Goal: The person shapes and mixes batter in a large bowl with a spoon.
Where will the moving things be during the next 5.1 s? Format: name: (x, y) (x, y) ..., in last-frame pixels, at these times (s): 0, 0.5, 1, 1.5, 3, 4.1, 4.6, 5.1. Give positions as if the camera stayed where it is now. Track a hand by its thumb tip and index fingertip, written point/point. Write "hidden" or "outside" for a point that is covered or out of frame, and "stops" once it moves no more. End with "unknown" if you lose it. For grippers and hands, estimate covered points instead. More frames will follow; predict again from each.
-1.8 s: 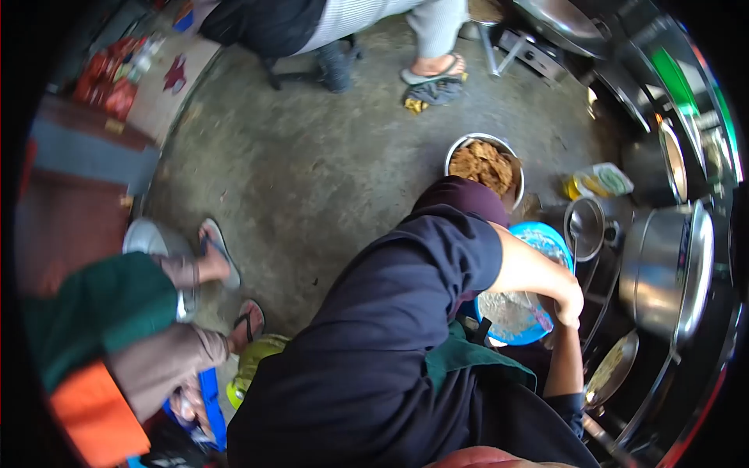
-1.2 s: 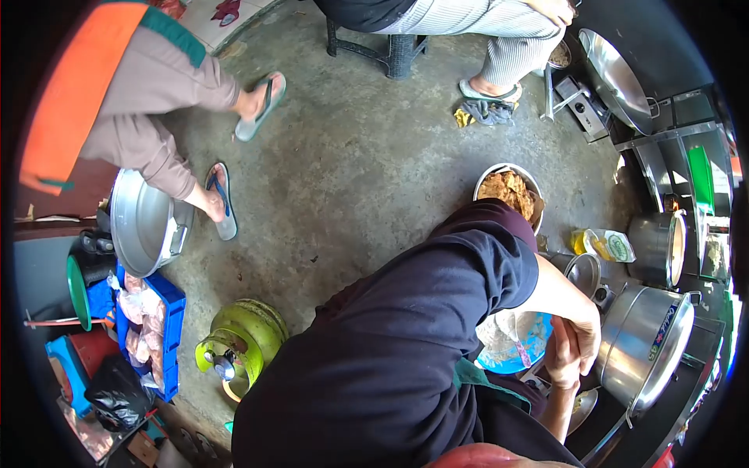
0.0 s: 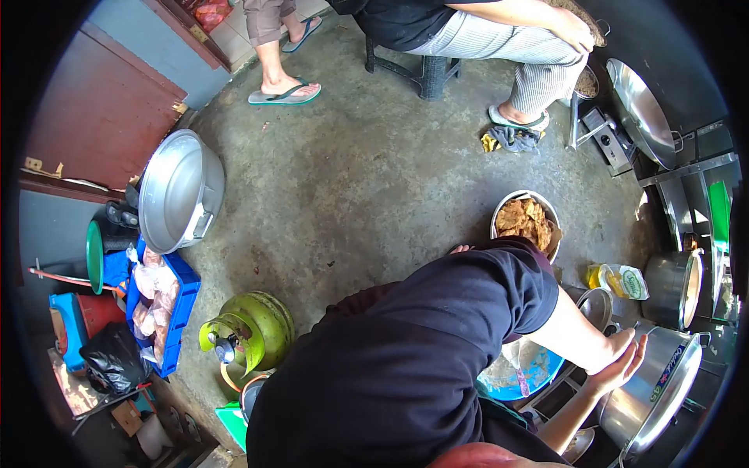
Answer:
left hand: (634, 378)/(629, 374) (632, 381)/(626, 376) (632, 379)/(625, 372) (617, 372)/(614, 365) (601, 375)/(613, 358) (613, 380)/(615, 375) (621, 375)/(632, 363) (616, 374)/(618, 373)
right hand: (637, 349)/(645, 338) (630, 364)/(633, 337) (626, 391)/(623, 372) (619, 361)/(624, 348) (636, 381)/(640, 357) (633, 376)/(642, 354) (633, 374)/(642, 357) (633, 373)/(636, 353)

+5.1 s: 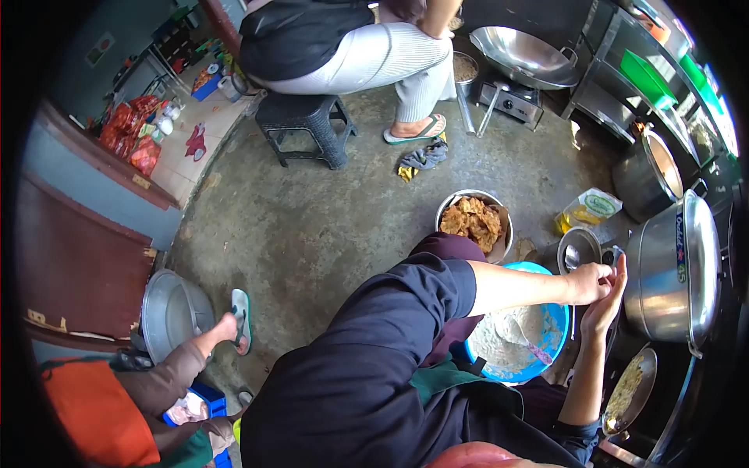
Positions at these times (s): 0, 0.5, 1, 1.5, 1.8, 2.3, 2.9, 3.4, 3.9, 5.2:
left hand: (610, 289)/(614, 287) (607, 301)/(607, 302) (608, 303)/(611, 298) (604, 300)/(605, 289) (608, 305)/(612, 294) (605, 316)/(614, 301) (609, 309)/(610, 312) (606, 304)/(610, 303) (605, 303)/(607, 305) (602, 299)/(597, 307)

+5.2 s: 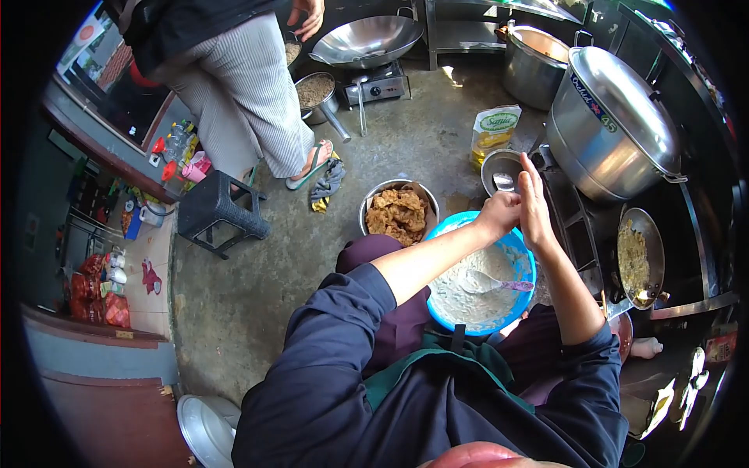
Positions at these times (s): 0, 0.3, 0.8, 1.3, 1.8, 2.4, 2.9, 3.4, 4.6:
left hand: (528, 204)/(530, 214) (524, 206)/(523, 207) (488, 144)/(492, 154) (398, 127)/(373, 109) (392, 128)/(370, 108) (397, 127)/(377, 102) (404, 131)/(384, 107) (429, 132)/(408, 111) (501, 187)/(512, 156)

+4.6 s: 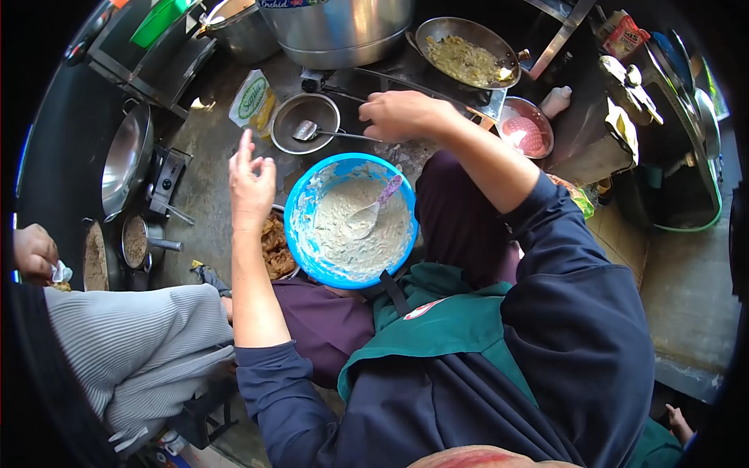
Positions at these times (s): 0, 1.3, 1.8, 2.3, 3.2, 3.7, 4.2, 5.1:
left hand: (268, 161)/(248, 131) (227, 438)/(151, 452) (220, 426)/(169, 449) (215, 401)/(216, 419) (276, 406)/(335, 329) (307, 382)/(300, 336) (420, 226)/(423, 192) (392, 247)/(396, 222)
right hand: (373, 129)/(368, 119) (121, 272)/(118, 430) (158, 166)/(97, 389) (165, 221)/(232, 346) (177, 202)/(245, 297) (152, 202)/(198, 328) (171, 189)/(186, 280) (352, 156)/(342, 146)

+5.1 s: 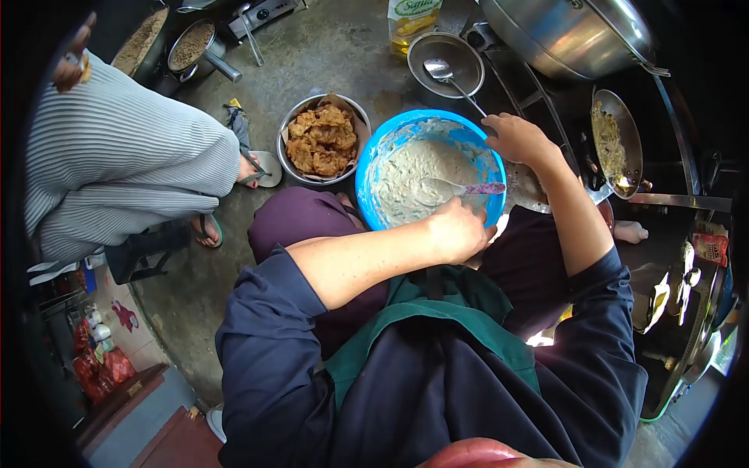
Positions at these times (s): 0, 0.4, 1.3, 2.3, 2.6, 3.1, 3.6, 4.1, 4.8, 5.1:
left hand: (468, 247)/(487, 229) (471, 272)/(498, 254) (472, 291)/(478, 281) (350, 241)/(363, 228) (282, 129)/(283, 124) (304, 150)/(299, 136) (306, 151)/(306, 138) (289, 150)/(286, 149) (286, 153)/(281, 149) (286, 156)/(282, 152)
right hand: (493, 140)/(488, 122) (481, 163)/(483, 164) (460, 295)/(442, 255) (446, 271)/(426, 236) (453, 260)/(448, 241) (441, 259)/(437, 249) (433, 262)/(437, 262) (436, 257)/(437, 254) (445, 253)/(438, 245) (443, 249)/(437, 240)

